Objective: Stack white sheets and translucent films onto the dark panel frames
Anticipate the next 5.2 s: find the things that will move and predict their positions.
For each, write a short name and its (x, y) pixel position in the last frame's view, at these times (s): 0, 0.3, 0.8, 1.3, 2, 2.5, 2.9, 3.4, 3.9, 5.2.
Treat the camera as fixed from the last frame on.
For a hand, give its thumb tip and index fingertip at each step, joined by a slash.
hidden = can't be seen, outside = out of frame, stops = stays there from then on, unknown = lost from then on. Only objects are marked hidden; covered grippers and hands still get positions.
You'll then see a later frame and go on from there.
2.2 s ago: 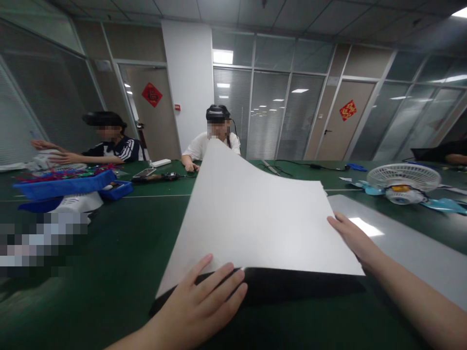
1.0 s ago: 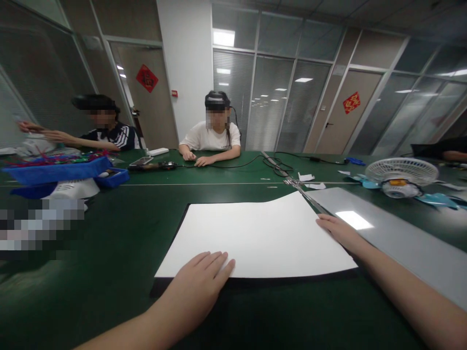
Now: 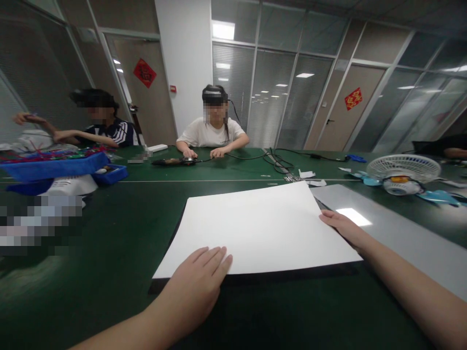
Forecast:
white sheet: (255, 229) (254, 232) (254, 234) (255, 234) (254, 235) (251, 237) stops
left hand: (216, 279)/(233, 260) (213, 279)/(231, 262) (213, 282)/(231, 264) (213, 282)/(230, 268) (209, 285)/(226, 274) (222, 285)/(229, 278) (217, 291)/(229, 282) (221, 291)/(229, 284) (219, 292)/(234, 286) (228, 287)/(236, 282)

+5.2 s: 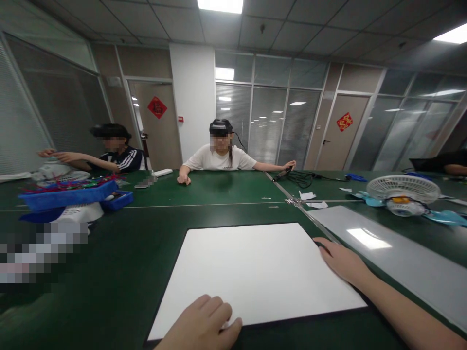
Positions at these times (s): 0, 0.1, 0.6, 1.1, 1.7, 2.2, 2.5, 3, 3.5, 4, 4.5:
left hand: (229, 328)/(238, 322) (231, 329)/(237, 324) (229, 333)/(237, 325) (228, 331)/(236, 326) (223, 344)/(237, 329) (226, 349)/(243, 332) (220, 346)/(242, 331) (223, 349)/(242, 334) (158, 248)/(165, 249) (166, 249)/(167, 250) (178, 243)/(177, 249)
right hand: (322, 247)/(314, 239) (321, 247)/(313, 239) (321, 246)/(314, 237) (322, 247)/(314, 238) (322, 250)/(314, 239) (323, 250)/(315, 238) (322, 250)/(316, 239) (321, 249)/(315, 239) (332, 245)/(326, 241) stops

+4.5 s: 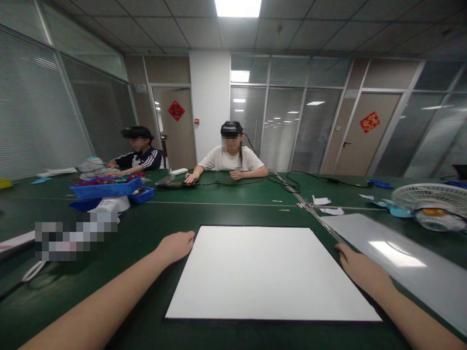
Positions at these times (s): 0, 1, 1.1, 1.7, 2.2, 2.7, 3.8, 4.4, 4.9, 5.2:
left hand: (192, 237)/(190, 242) (195, 241)/(189, 248) (195, 241)/(189, 248) (196, 240)/(188, 248) (195, 239)/(190, 247) (195, 241)/(189, 249) (194, 247)/(188, 256) stops
right hand: (342, 254)/(337, 249) (338, 250)/(335, 248) (333, 251)/(329, 245) (330, 252)/(328, 247) (334, 253)/(328, 248) (334, 254)/(328, 252) (328, 254)/(328, 252) (326, 255)/(328, 252) (332, 254)/(328, 252) (332, 254)/(328, 251)

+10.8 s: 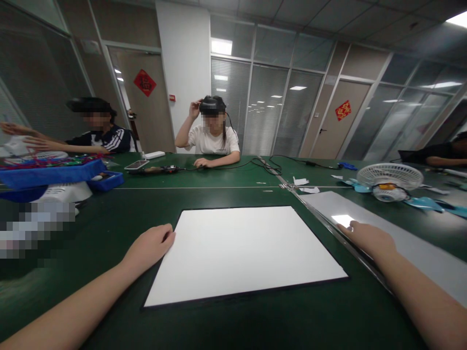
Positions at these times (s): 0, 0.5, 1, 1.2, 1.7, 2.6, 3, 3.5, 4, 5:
clear plastic sheet: (371, 241) (371, 241) (371, 239) (370, 239) (369, 238) (353, 237) (352, 237) (352, 236) (346, 232) (331, 231)
right hand: (338, 225)/(350, 232) (333, 227)/(344, 221) (331, 225)/(342, 233) (331, 225)/(341, 233) (327, 230)/(332, 232) (320, 237)/(324, 236) (315, 234)/(321, 235) (310, 229)/(319, 220) (311, 227)/(317, 224) (316, 224)/(320, 227)

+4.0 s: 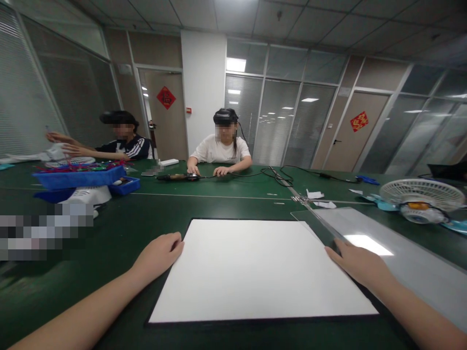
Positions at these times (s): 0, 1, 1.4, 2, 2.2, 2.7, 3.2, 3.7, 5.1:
clear plastic sheet: (372, 259) (352, 253) (334, 252) (301, 236) (299, 234) (297, 233) (295, 232) (284, 239) (282, 236)
right hand: (329, 248)/(335, 245) (335, 245)/(339, 249) (317, 249)/(317, 248) (325, 244)/(315, 242) (348, 254)/(327, 235) (353, 258)/(325, 238) (335, 245)/(327, 238) (322, 257)/(321, 231) (337, 252)/(320, 237)

